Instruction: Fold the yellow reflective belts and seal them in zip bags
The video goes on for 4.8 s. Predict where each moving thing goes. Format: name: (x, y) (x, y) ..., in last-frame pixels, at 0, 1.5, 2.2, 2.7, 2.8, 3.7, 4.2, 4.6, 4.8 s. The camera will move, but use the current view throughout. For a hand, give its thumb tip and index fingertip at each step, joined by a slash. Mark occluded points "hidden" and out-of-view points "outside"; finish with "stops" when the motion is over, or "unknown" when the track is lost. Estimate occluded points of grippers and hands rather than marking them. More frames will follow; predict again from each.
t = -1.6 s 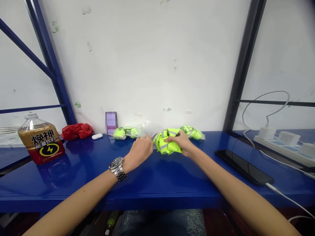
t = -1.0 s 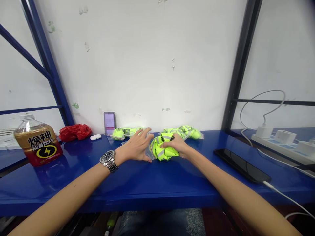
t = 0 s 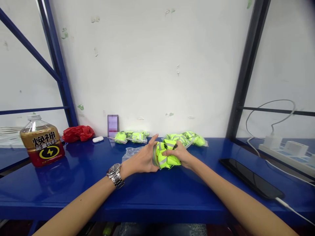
yellow reflective belt: (166, 155) (163, 151) (163, 149) (164, 155) stops
clear zip bag: (138, 155) (148, 144) (147, 136) (138, 144) (138, 145) (144, 144) (143, 145) (138, 145) (136, 145)
left hand: (158, 167)/(158, 135) (154, 146)/(152, 150) (157, 151)/(157, 155) (155, 166)/(161, 143) (155, 167)/(161, 145) (157, 150)/(152, 155) (159, 156)/(158, 159) (162, 169)/(162, 143) (158, 161)/(161, 141)
right hand: (164, 153)/(166, 146) (161, 153)/(160, 143) (163, 154)/(158, 143) (160, 154)/(161, 148) (159, 155)/(160, 149) (162, 146)/(163, 144) (159, 152)/(162, 144) (161, 150)/(162, 143) (160, 152)/(160, 146)

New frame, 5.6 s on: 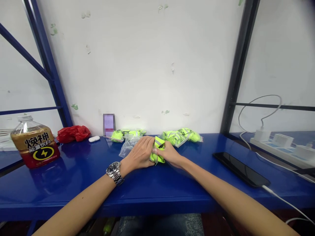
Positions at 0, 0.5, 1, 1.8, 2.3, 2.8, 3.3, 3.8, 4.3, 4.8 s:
yellow reflective belt: (157, 151) (156, 155) (154, 153) (153, 154) (152, 154) (153, 153) (153, 155) (151, 153) (153, 160) (154, 158)
clear zip bag: (133, 145) (133, 148) (133, 149) (136, 149) (137, 151) (154, 152) (155, 155) (153, 153) (158, 161) (159, 158)
left hand: (153, 158)/(159, 141) (153, 160)/(159, 136) (153, 159)/(157, 135) (154, 158)/(164, 143) (154, 160)/(168, 143) (158, 168)/(157, 135) (152, 164)/(158, 140) (151, 160)/(155, 137) (157, 169)/(162, 142) (162, 166)/(165, 143)
right hand: (152, 150)/(152, 147) (156, 156)/(157, 157) unknown

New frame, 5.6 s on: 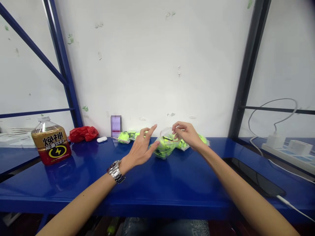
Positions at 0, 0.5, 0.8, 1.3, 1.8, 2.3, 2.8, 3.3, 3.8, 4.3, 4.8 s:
yellow reflective belt: (164, 147) (167, 146) (162, 147) (161, 148) (161, 153) (158, 151) (158, 150) (159, 145) (159, 149) stops
clear zip bag: (165, 144) (167, 143) (162, 144) (161, 144) (161, 150) (159, 147) (158, 146) (159, 142) (159, 145) stops
left hand: (158, 142)/(156, 125) (155, 142)/(160, 140) (156, 133)/(155, 134) (153, 130)/(149, 128) (152, 133)/(150, 133) (151, 131)/(147, 131) (151, 132)/(147, 131) (148, 129)/(144, 128) (147, 131)/(146, 124) (150, 131)/(151, 126) (150, 131)/(149, 133)
right hand: (176, 131)/(173, 131) (173, 130)/(168, 135) (171, 141)/(167, 139) (173, 129)/(176, 131) (176, 135)/(175, 136) (175, 134)/(177, 131) (173, 133)/(173, 133) (172, 129)/(171, 130) (174, 132)/(175, 125) (172, 132)/(170, 130) (171, 132)/(172, 133)

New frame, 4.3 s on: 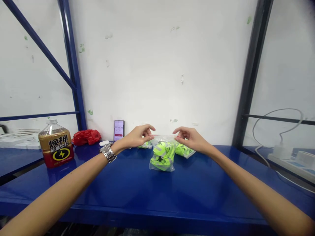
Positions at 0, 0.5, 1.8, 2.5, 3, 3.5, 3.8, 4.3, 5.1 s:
yellow reflective belt: (162, 156) (162, 156) (161, 157) (161, 156) (161, 158) (161, 176) (160, 137) (158, 142) (158, 142)
clear zip bag: (162, 153) (161, 154) (161, 154) (160, 154) (160, 156) (159, 173) (160, 136) (159, 143) (158, 143)
left hand: (154, 138)/(155, 132) (154, 138)/(153, 139) (159, 140)/(157, 141) (160, 139)/(157, 141) (153, 138)/(150, 141) (158, 141)/(157, 144) (159, 126)/(157, 125) (156, 149)/(159, 146) (175, 164)/(171, 167)
right hand: (176, 139)/(174, 137) (175, 139)/(175, 140) (171, 140)/(172, 141) (170, 140)/(170, 142) (174, 142)/(174, 143) (171, 158)/(169, 148) (165, 132)/(165, 130) (181, 145)/(179, 143) (178, 155)/(181, 159)

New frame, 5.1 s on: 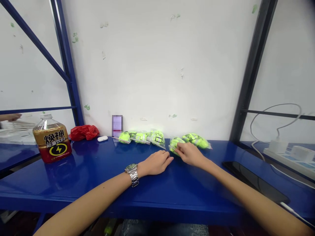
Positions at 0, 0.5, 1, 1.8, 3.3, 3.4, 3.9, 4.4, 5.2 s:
yellow reflective belt: (176, 146) (174, 147) (177, 149) (164, 147) (141, 169) (142, 169) (152, 163) (147, 152) (162, 131)
clear zip bag: (176, 147) (175, 153) (176, 154) (165, 147) (173, 149) (172, 147) (176, 143) (182, 143) (182, 143)
left hand: (173, 158)/(169, 161) (173, 154)/(174, 157) (171, 154)/(172, 160) (152, 151)/(150, 155) (110, 174)/(108, 176) (111, 168)/(114, 164) (149, 171)/(152, 156) (141, 152)/(143, 146) (144, 111)/(148, 111)
right hand: (176, 150)/(179, 153) (167, 147)/(170, 152) (172, 152)/(175, 156) (179, 139)/(179, 141) (181, 140)/(180, 144) (183, 138)/(180, 137) (180, 144)/(170, 143) (182, 139)/(183, 127) (169, 136)/(167, 136)

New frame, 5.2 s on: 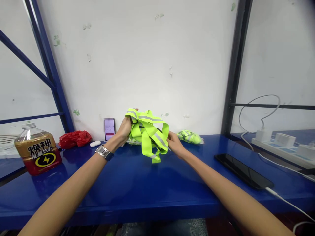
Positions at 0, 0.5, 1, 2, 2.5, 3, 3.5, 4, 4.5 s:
yellow reflective belt: (149, 131) (162, 164) (158, 159) (154, 153) (150, 150) (150, 152) (152, 151) (150, 150) (151, 148)
left hand: (134, 112)/(139, 112) (146, 123)/(149, 129) (154, 159)/(160, 141) (157, 165)/(157, 145) (146, 158)/(146, 147) (150, 162)/(148, 147) (148, 160)/(147, 146) (147, 159)/(145, 144) (138, 151)/(135, 139)

